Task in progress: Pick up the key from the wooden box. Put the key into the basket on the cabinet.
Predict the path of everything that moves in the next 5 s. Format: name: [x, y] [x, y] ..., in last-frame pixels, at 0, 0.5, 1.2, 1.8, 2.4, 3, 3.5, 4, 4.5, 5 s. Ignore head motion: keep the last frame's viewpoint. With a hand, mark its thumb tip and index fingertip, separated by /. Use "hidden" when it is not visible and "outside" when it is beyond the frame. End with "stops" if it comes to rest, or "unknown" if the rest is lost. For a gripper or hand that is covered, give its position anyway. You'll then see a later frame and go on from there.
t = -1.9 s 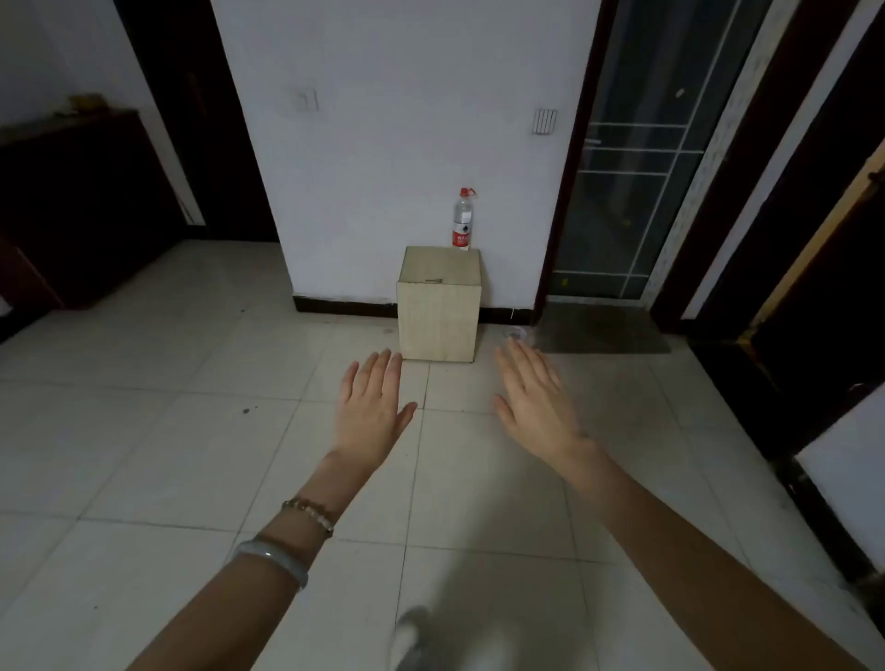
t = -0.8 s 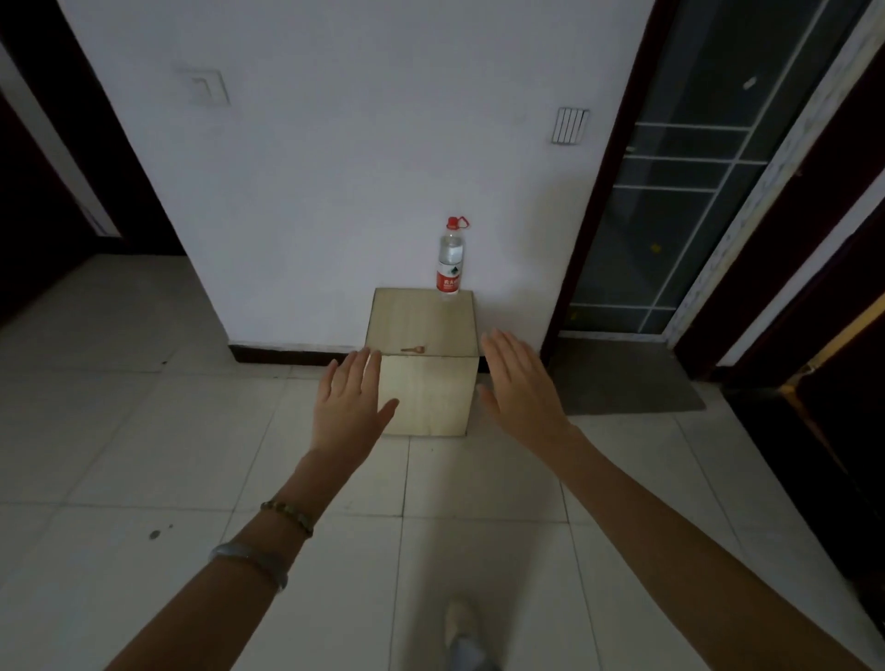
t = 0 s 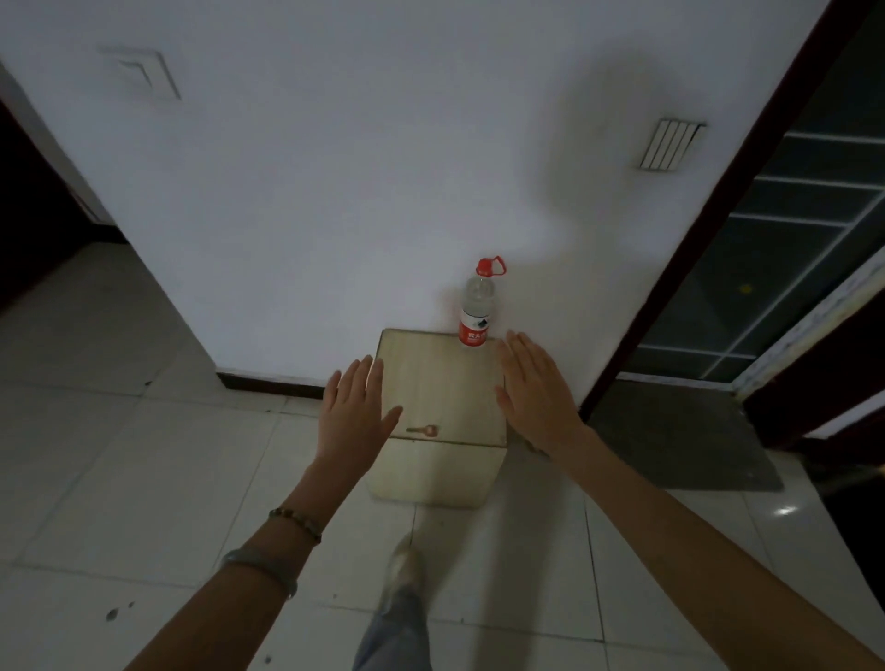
brass key: [425, 430] [425, 430] [425, 430] hidden hidden [355, 353] [167, 331] outside outside outside
left hand: [398, 408]/[373, 364] [393, 356]/[379, 323] [412, 427]/[404, 403] [435, 435]/[436, 427] [419, 409]/[419, 410] [341, 334]/[345, 336] [133, 306]/[142, 309] outside outside outside
right hand: [505, 397]/[507, 349] [468, 334]/[470, 298] [461, 426]/[460, 404] [451, 455]/[453, 429] [451, 450]/[451, 426] [403, 358]/[397, 339] [239, 311]/[217, 284] outside outside outside

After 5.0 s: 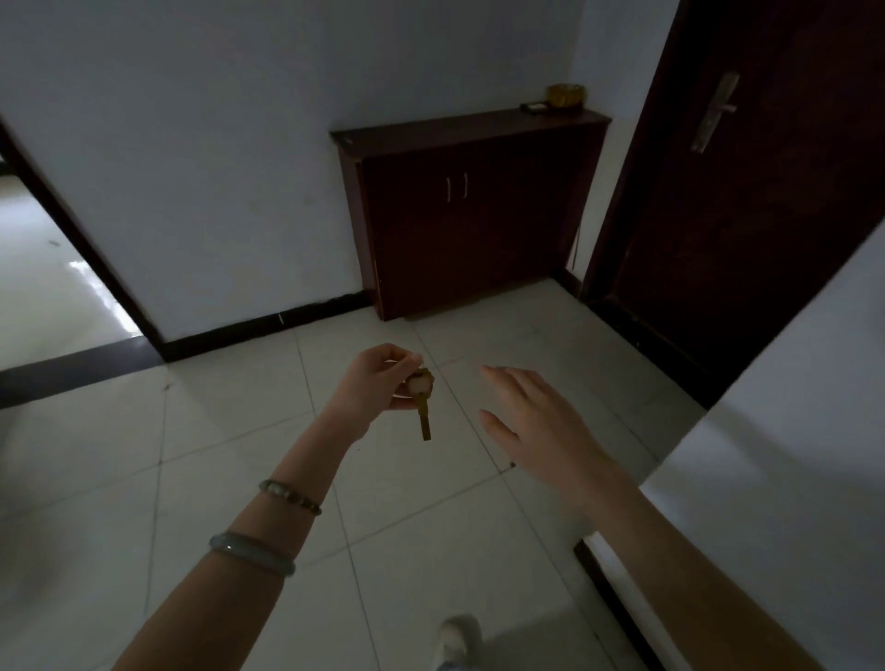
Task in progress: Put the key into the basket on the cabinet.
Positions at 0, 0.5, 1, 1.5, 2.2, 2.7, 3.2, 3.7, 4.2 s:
brass key: [422, 397] [450, 285] [474, 191] [504, 158] [546, 114] [560, 86] [564, 79] [566, 85] [562, 104]
left hand: [416, 359]/[420, 366] [449, 258]/[450, 264] [478, 170]/[477, 173] [508, 140]/[508, 142] [550, 98]/[550, 99] [564, 72]/[563, 74] [567, 67]/[567, 66] [569, 72]/[568, 75] [564, 93]/[562, 97]
right hand: [483, 409]/[486, 366] [492, 282]/[497, 254] [504, 193]/[511, 179] [529, 160]/[537, 146] [567, 111]/[574, 99] [572, 88]/[580, 77] [580, 78]/[588, 69] [584, 80]/[590, 72] [568, 105]/[573, 98]

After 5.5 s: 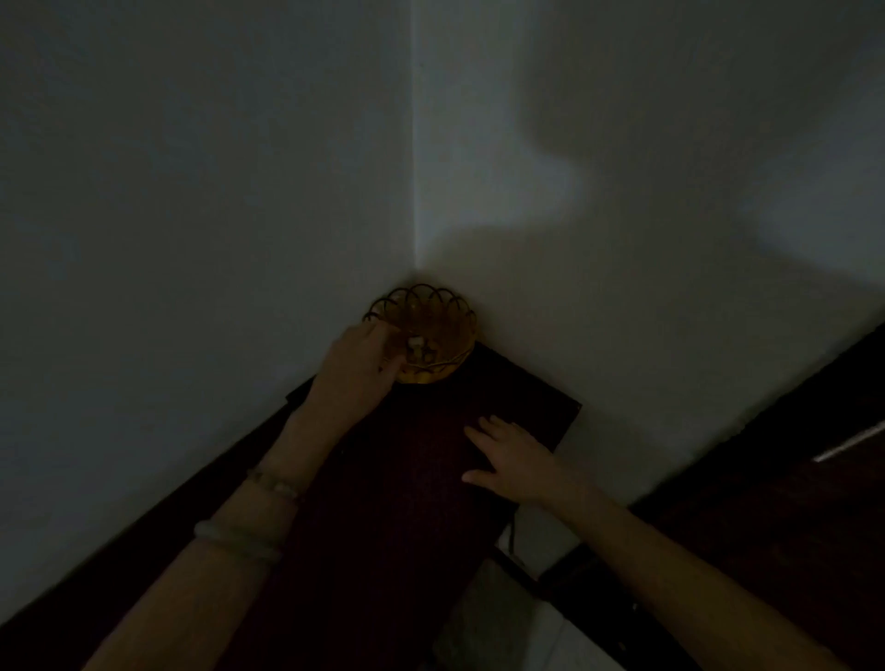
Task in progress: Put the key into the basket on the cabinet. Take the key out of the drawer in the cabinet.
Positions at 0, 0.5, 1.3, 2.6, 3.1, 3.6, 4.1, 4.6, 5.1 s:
left hand: [399, 358]/[396, 330] [556, 445]/[554, 373] unknown
right hand: [461, 472]/[465, 421] [640, 471]/[666, 401] unknown

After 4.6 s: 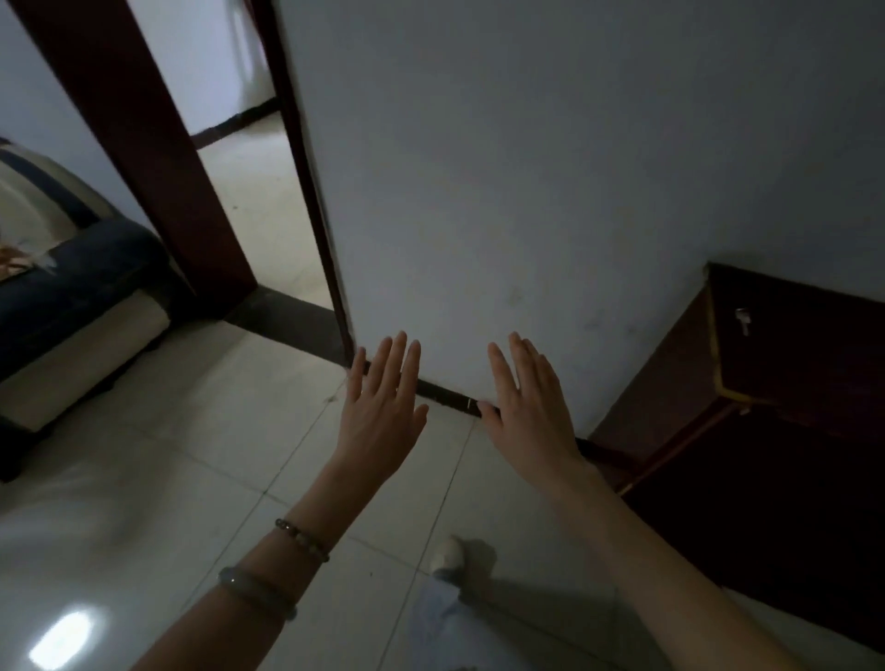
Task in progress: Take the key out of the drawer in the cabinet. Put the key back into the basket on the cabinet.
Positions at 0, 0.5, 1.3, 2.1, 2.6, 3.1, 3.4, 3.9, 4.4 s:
small silver key: [743, 320] [743, 320] [743, 320] hidden hidden [730, 286] [744, 329] [838, 522] outside
left hand: [428, 406]/[411, 338] [523, 279]/[523, 226] [643, 262]/[676, 225] [667, 288]/[712, 260] [667, 281]/[711, 256] [676, 285]/[723, 259] [693, 318]/[750, 296] [784, 466]/[879, 450] [874, 626]/outside
right hand: [481, 402]/[496, 342] [560, 278]/[587, 238] [683, 286]/[729, 266] [712, 305]/[753, 301] [711, 321]/[720, 312] [737, 275]/[745, 267] [759, 318]/[768, 308] [852, 509]/[877, 511] outside

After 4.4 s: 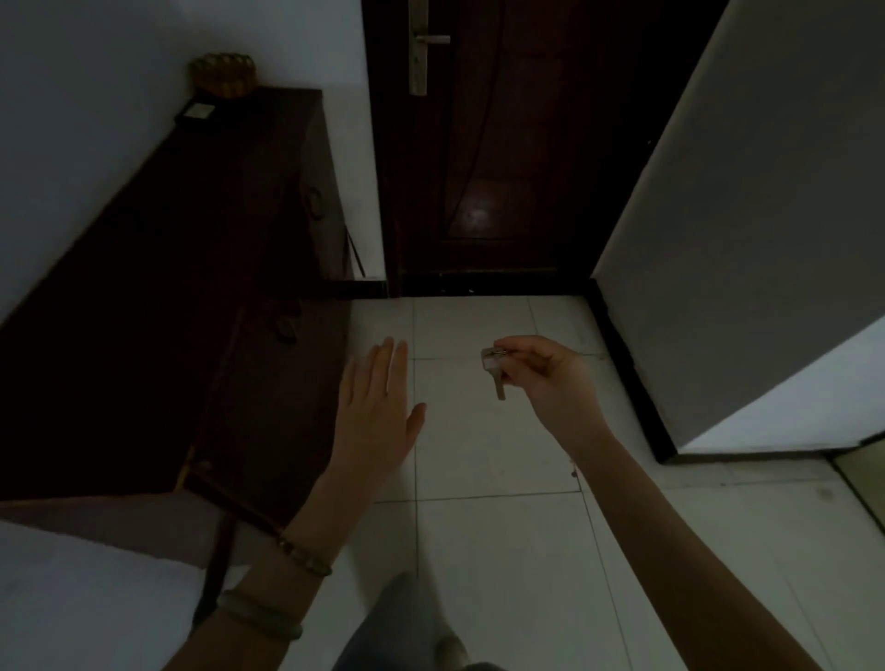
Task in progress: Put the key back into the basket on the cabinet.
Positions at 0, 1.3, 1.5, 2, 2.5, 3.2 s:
small silver key: [495, 371] [406, 123] [388, 93] [334, 73] [272, 53] [227, 77]
left hand: [418, 412]/[395, 351] [379, 150]/[359, 116] [364, 120]/[344, 90] [311, 95]/[283, 68] [282, 101]/[256, 85] [278, 110]/[256, 102]
right hand: [495, 362]/[495, 348] [406, 108]/[402, 97] [388, 80]/[384, 67] [334, 61]/[329, 49] [270, 42]/[265, 29] [226, 66]/[221, 64]

